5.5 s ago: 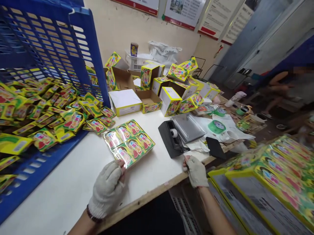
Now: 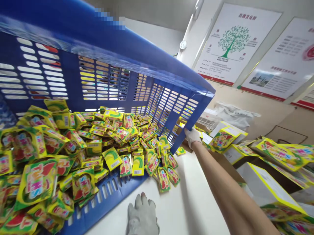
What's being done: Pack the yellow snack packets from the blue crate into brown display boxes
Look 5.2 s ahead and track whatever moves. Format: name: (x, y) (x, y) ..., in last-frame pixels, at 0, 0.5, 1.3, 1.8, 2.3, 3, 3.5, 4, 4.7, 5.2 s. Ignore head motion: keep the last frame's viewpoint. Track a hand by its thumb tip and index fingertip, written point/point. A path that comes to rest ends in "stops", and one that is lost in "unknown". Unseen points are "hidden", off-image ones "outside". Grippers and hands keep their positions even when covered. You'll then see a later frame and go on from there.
blue plastic crate: (101, 111) (124, 111) (122, 117) stops
large stack of yellow snack packets: (166, 174) (166, 174) (185, 223) outside outside outside hidden hidden hidden hidden
left hand: (150, 220)/(151, 202) (151, 220)/(155, 216) (156, 210)/(151, 193) (157, 205)/(151, 190) (152, 198)/(152, 193) (166, 204)/(165, 191) (157, 187)/(165, 183) outside/(189, 204) outside outside
right hand: (183, 128)/(182, 127) (201, 149)/(202, 149) (183, 213)/(186, 211) (184, 223)/(183, 213) (174, 229)/(172, 211) (179, 209)/(168, 203) outside/(169, 187) outside/(218, 208) outside outside

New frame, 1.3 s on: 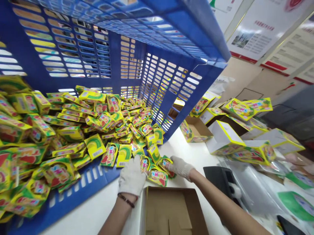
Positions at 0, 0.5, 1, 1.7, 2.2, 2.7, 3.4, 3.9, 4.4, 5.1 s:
large stack of yellow snack packets: (158, 171) (154, 188) (137, 185) (111, 204) hidden hidden outside hidden outside outside
left hand: (144, 169)/(138, 159) (144, 165)/(138, 156) (139, 162)/(139, 159) (151, 163)/(150, 155) (141, 153)/(149, 149) (179, 223)/(166, 159) outside/(163, 233) (151, 226)/(150, 189) (152, 226)/(150, 188) (173, 220)/(166, 214)
right hand: (165, 165)/(168, 164) (165, 171)/(166, 166) (157, 177)/(156, 167) (158, 164)/(151, 162) (149, 182)/(151, 151) (187, 218)/(186, 156) outside (168, 217)/(167, 210) (169, 200)/(164, 195) (174, 202)/(171, 197)

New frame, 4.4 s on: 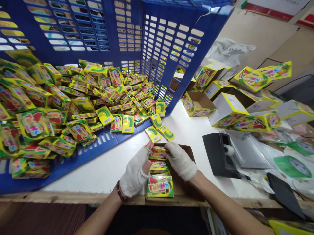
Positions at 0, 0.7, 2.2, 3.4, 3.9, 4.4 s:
left hand: (151, 160)/(151, 142) (167, 157)/(163, 156) (161, 189)/(163, 177) (170, 162)/(165, 154) (166, 161)/(164, 155) (166, 162)/(166, 157)
right hand: (168, 153)/(163, 150) (172, 156)/(169, 152) (172, 176)/(171, 170) (164, 185)/(169, 180) (161, 185)/(166, 181) (164, 187)/(168, 183)

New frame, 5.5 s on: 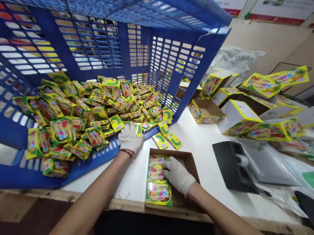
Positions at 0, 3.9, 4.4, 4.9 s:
left hand: (142, 136)/(132, 126) (167, 173)/(164, 164) (167, 174)/(163, 165) (166, 167)/(164, 162)

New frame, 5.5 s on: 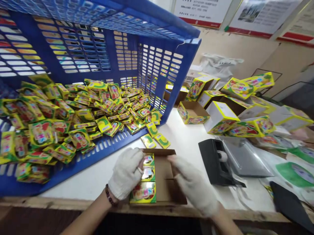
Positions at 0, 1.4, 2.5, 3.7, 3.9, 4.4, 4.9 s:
small stack of yellow snack packets: (135, 126) (145, 148) (104, 179) (169, 194) stops
left hand: (142, 159)/(145, 159) (115, 132)/(115, 129) (98, 191)/(94, 167) (151, 223)/(141, 205) (150, 224)/(140, 206) (146, 223)/(140, 208) (145, 226)/(141, 209)
right hand: (179, 170)/(171, 158) (146, 145)/(145, 137) (107, 176)/(102, 168) (171, 191)/(166, 191) (171, 192)/(162, 190) (175, 195)/(164, 189) (175, 198)/(169, 196)

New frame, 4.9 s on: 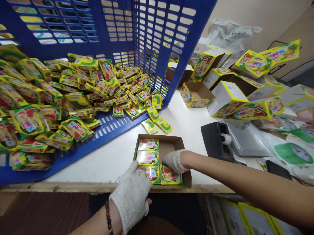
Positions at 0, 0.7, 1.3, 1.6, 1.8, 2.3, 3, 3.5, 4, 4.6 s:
few yellow snack packets: hidden hidden (116, 138) (132, 144) (150, 149) (170, 159) (167, 161) stops
handful of yellow snack packets: (78, 129) (78, 129) (78, 129) (78, 129) (78, 129) (69, 127) (88, 132) (141, 136) (166, 146) (164, 147)
left hand: (149, 203)/(144, 188) (134, 163)/(132, 158) (113, 142)/(116, 135) (132, 149)/(127, 137) (149, 154)/(150, 142) (86, 139)/(89, 132) (87, 134)/(85, 133) (133, 149)/(139, 140) (156, 161)/(153, 152) (156, 163)/(153, 154)
right hand: (177, 179)/(170, 176) (170, 185)/(166, 180) (148, 148)/(140, 142) (148, 140)/(139, 131) (162, 149)/(159, 148) (170, 159)/(168, 154) (165, 156)/(162, 154) (149, 132)/(145, 143) (172, 144)/(171, 143) (168, 146)/(166, 145)

